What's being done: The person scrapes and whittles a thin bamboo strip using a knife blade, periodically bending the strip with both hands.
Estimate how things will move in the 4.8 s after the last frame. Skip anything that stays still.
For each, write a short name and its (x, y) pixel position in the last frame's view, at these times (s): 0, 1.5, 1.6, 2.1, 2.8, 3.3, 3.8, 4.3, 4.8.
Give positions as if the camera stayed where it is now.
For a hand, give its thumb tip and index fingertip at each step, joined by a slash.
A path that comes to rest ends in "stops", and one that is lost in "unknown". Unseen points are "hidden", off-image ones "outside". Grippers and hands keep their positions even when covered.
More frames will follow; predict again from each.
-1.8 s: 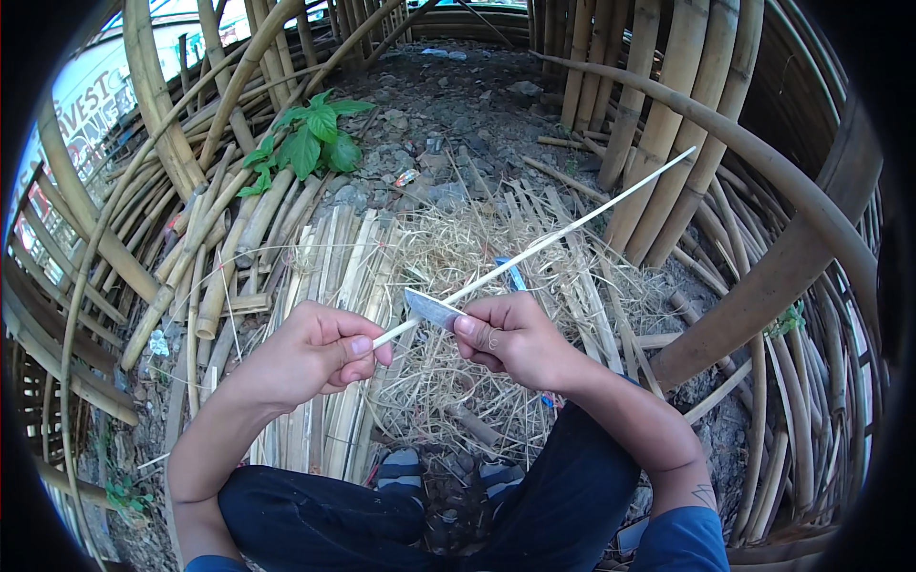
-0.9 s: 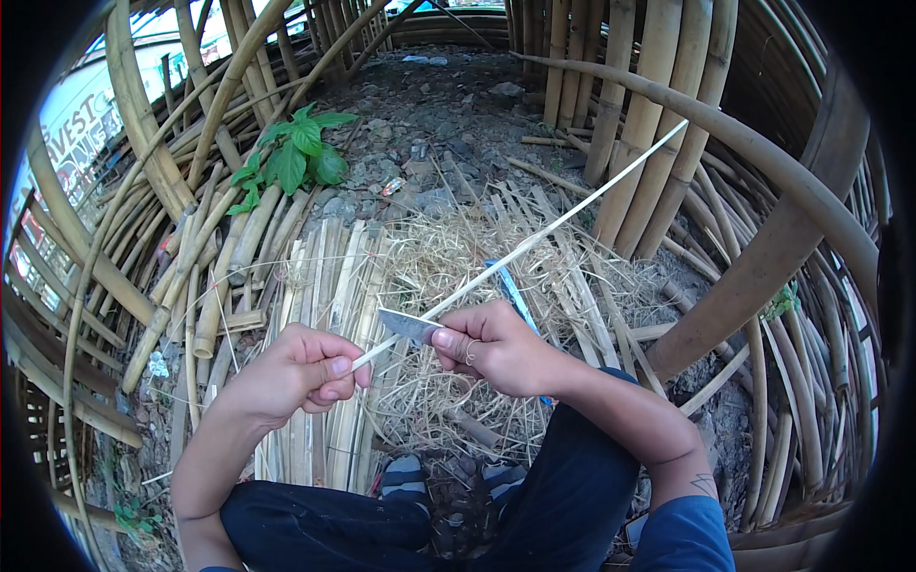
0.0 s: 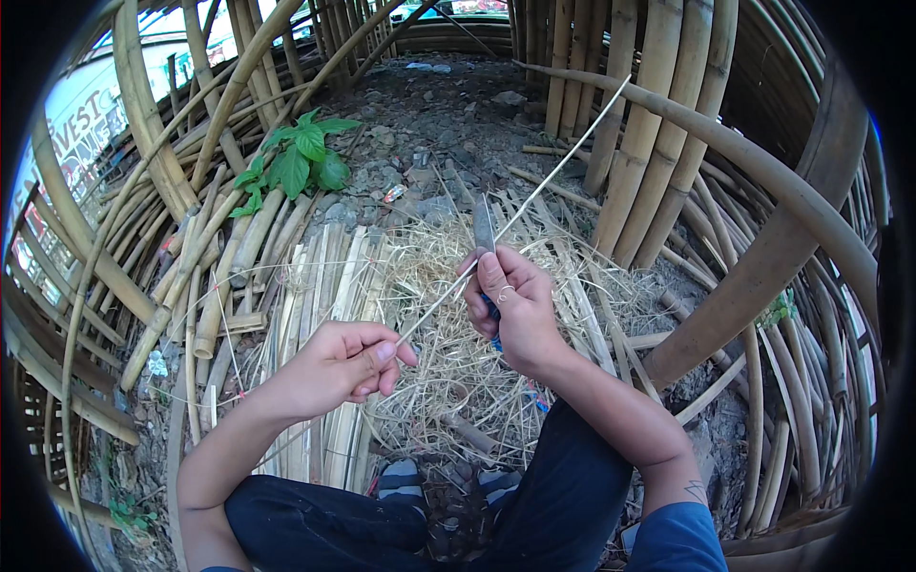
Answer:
knife with blue handle: (485, 250) (447, 310) (451, 308) (461, 298) (499, 264) (449, 313) (474, 287) (498, 265) (491, 268)
left hand: (395, 342)/(411, 358) (412, 325)/(423, 329) (411, 325)/(422, 323) (409, 333)/(417, 324) (388, 331)/(397, 323) (404, 340)/(412, 337) (395, 342)/(401, 340) (383, 335)/(395, 325) (392, 338)/(398, 335)
right hand: (485, 255)/(463, 271) (450, 309)/(456, 339) (453, 308)/(460, 338) (467, 291)/(471, 326) (508, 258)/(509, 292) (452, 306)/(460, 340) (476, 286)/(485, 324) (500, 267)/(507, 303) (491, 265)/(497, 301)

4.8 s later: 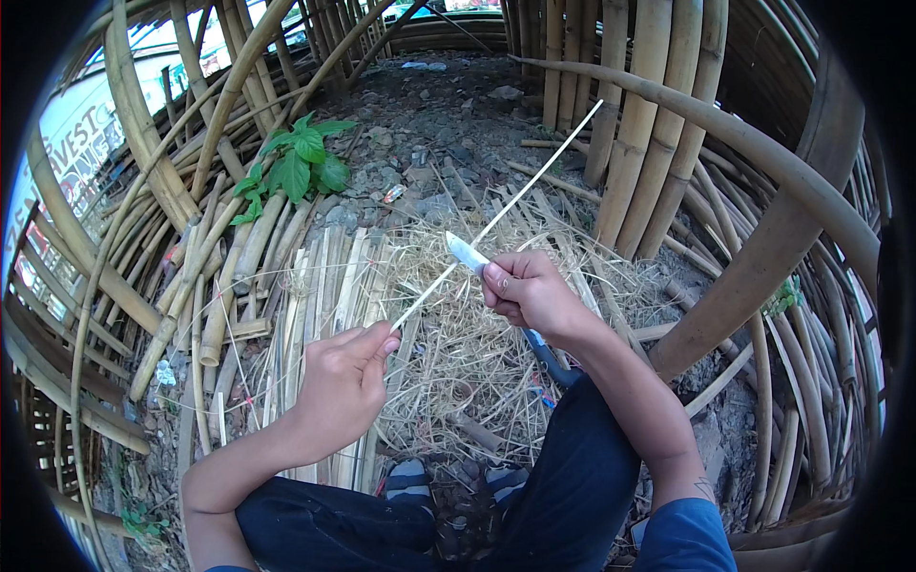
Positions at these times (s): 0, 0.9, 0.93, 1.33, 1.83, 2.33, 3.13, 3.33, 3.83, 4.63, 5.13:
thin bamboo strip: (495, 220) (435, 187) (446, 195) (516, 258) (488, 205) (510, 213) (487, 224) (510, 224) (496, 223) (489, 205) (485, 201)
knife with blue handle: (482, 266) (568, 228) (567, 225) (550, 224) (469, 276) (436, 314) (499, 255) (428, 324) (426, 313) stops
left hand: (384, 341)/(391, 338) (327, 335)/(339, 342) (333, 337)/(344, 343) (405, 368)/(416, 363) (420, 310)/(431, 307) (427, 330)/(438, 329) (400, 330)/(412, 331) (411, 338)/(423, 332) (405, 334)/(415, 325) (398, 324)/(399, 312) (408, 329)/(412, 314)
right hand: (482, 263)/(490, 299) (562, 232)/(557, 260) (563, 226)/(553, 253) (519, 224)/(516, 239) (466, 280)/(457, 305) (441, 315)/(457, 349) (498, 260)/(502, 296) (437, 323)/(460, 347) (439, 314)/(473, 326) (428, 319)/(452, 321) (421, 316)/(453, 310)

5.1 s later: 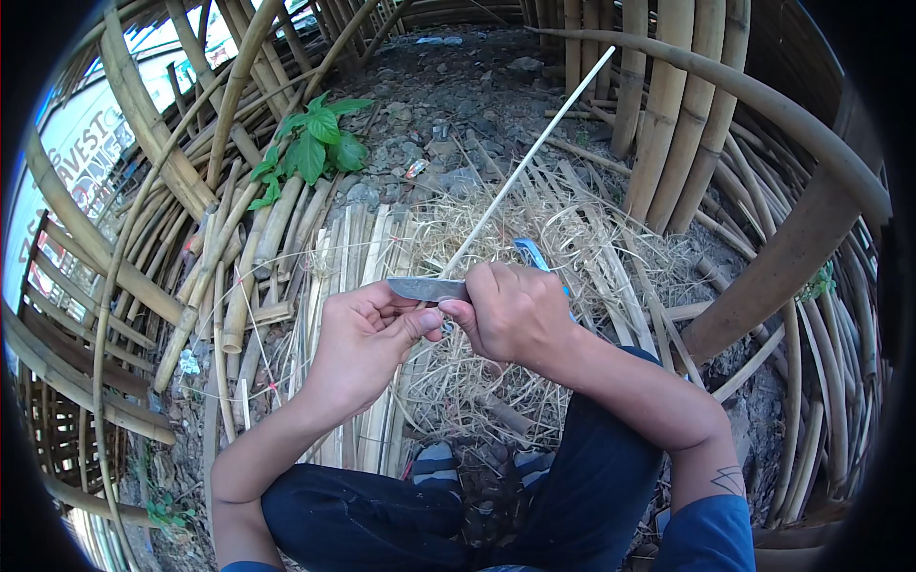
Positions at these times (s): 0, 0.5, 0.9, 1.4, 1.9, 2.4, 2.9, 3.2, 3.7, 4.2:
thin bamboo strip: (518, 172) (526, 178) (524, 179) (519, 177) (518, 181) (502, 167) (547, 189) (529, 193) (521, 210) (522, 230)
knife with blue handle: (455, 290) (452, 299) (459, 292) (465, 283) (468, 282) (471, 289) (474, 296) (523, 237) (520, 237) (531, 224)
left hand: (436, 316)/(439, 300) (433, 314)/(440, 304) (432, 314)/(441, 317) (431, 309)/(441, 306) (432, 306)/(443, 308) (412, 305)/(424, 307) (440, 318)/(448, 335) (429, 316)/(448, 299) (424, 324)/(443, 317) (423, 332)/(441, 330)
right hand: (450, 301)/(485, 293) (446, 309)/(481, 301) (450, 304)/(489, 293) (455, 298)/(498, 286) (457, 297)/(503, 282) (585, 192)/(573, 225) (465, 310)/(507, 300) (507, 259)/(539, 264) (509, 255)/(537, 265) (535, 237)/(551, 254)

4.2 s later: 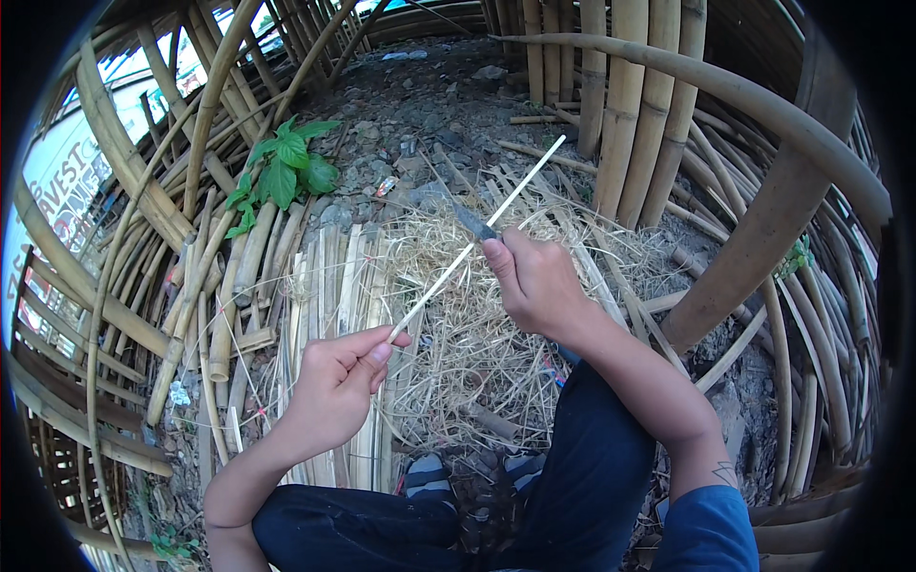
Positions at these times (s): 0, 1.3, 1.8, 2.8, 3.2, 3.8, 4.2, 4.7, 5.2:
thin bamboo strip: (477, 240) (464, 252) (439, 218) (509, 235) (503, 234) (491, 234) (463, 211) (525, 244) (501, 203)
knife with blue handle: (487, 233) (529, 197) (579, 175) (426, 345) (434, 337) (442, 324) (548, 200) (589, 187) (490, 251)
left hand: (388, 347)/(407, 344) (375, 352)/(396, 350) (364, 332)/(383, 333) (399, 356)/(413, 373) (402, 349)/(416, 368) (402, 338)/(426, 348) (377, 331)/(398, 348) (402, 353)/(421, 362) (382, 326)/(392, 321)
right hand: (491, 245)/(511, 261) (543, 199)/(557, 225) (577, 188)/(571, 225) (432, 346)/(463, 379) (437, 335)/(462, 366) (447, 320)/(464, 348) (545, 207)/(537, 247) (572, 176)/(559, 201) (500, 245)/(487, 270)

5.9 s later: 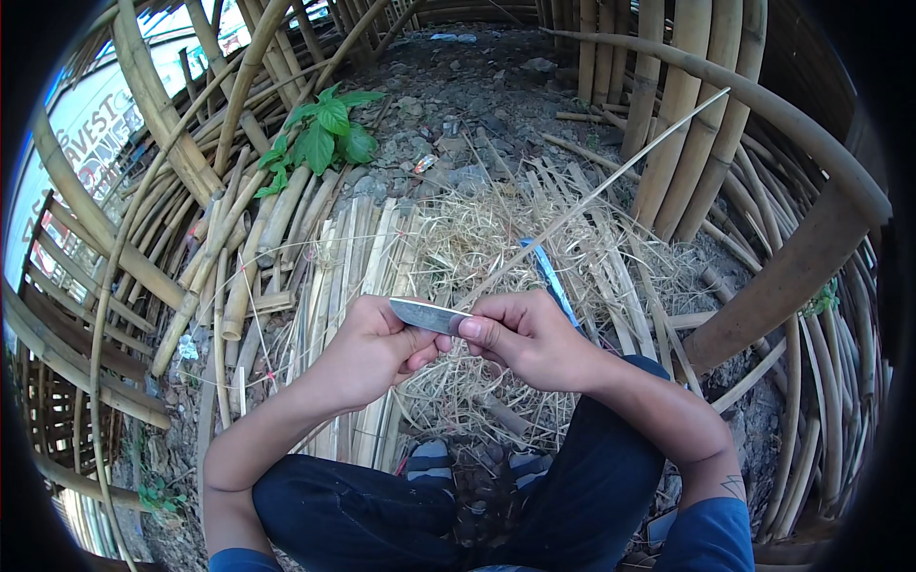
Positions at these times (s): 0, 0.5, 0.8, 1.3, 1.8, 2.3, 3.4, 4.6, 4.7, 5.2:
thin bamboo strip: (580, 207) (579, 210) (583, 208) (533, 201) (544, 213) (474, 164) (553, 198) (521, 168) (524, 166) (593, 200)
knife with blue handle: (457, 323) (453, 324) (460, 321) (535, 245) (537, 247) (642, 203) (458, 321) (531, 250) (531, 248) (490, 309)
left hand: (434, 332)/(446, 342) (434, 343)/(456, 346) (437, 334)/(450, 345) (418, 309)/(423, 337) (416, 322)/(421, 348) (362, 305)/(371, 328) (432, 315)/(441, 315) (429, 298)/(425, 330) (431, 295)/(427, 326) (458, 323)/(468, 342)
right hand: (464, 320)/(473, 349) (457, 329)/(468, 359) (469, 325)/(479, 347) (528, 254)/(526, 283) (534, 249)/(534, 282) (645, 200)/(632, 229) (449, 333)/(487, 331) (517, 260)/(546, 271) (516, 261)/(543, 274) (470, 331)/(515, 316)

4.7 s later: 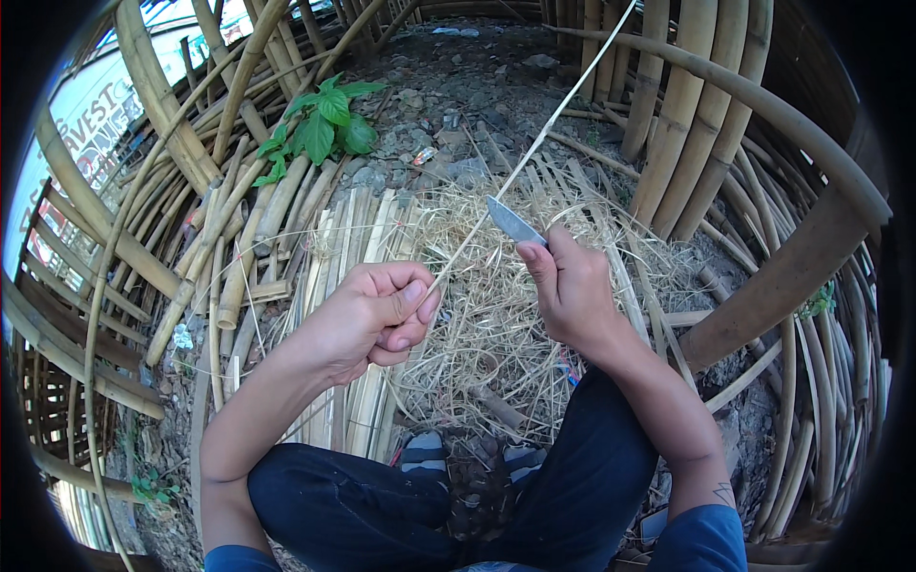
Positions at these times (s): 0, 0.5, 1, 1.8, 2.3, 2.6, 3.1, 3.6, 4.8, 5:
thin bamboo strip: (530, 154) (596, 192) (581, 180) (582, 191) (548, 159) (586, 187) (586, 178) (562, 175) (558, 181) (550, 184)
knife with blue handle: (532, 237) (491, 297) (490, 296) (475, 309) (541, 238) (484, 297) (497, 286) (559, 218) (548, 235) (552, 229)
left hand: (433, 280)/(428, 312) (459, 310)/(469, 329) (456, 300)/(455, 324) (448, 312)/(467, 325) (441, 290)/(448, 317) (450, 305)/(456, 330) (451, 303)/(461, 319) (439, 298)/(446, 318) (442, 306)/(447, 330) (442, 307)/(446, 334)
right hand: (518, 250)/(544, 264) (471, 318)/(515, 305) (472, 311)/(517, 298) (460, 324)/(505, 314) (518, 253)/(548, 266) (472, 310)/(515, 306) (478, 302)/(524, 293) (541, 235)/(570, 253) (534, 245)/(560, 262) (542, 238)/(567, 257)

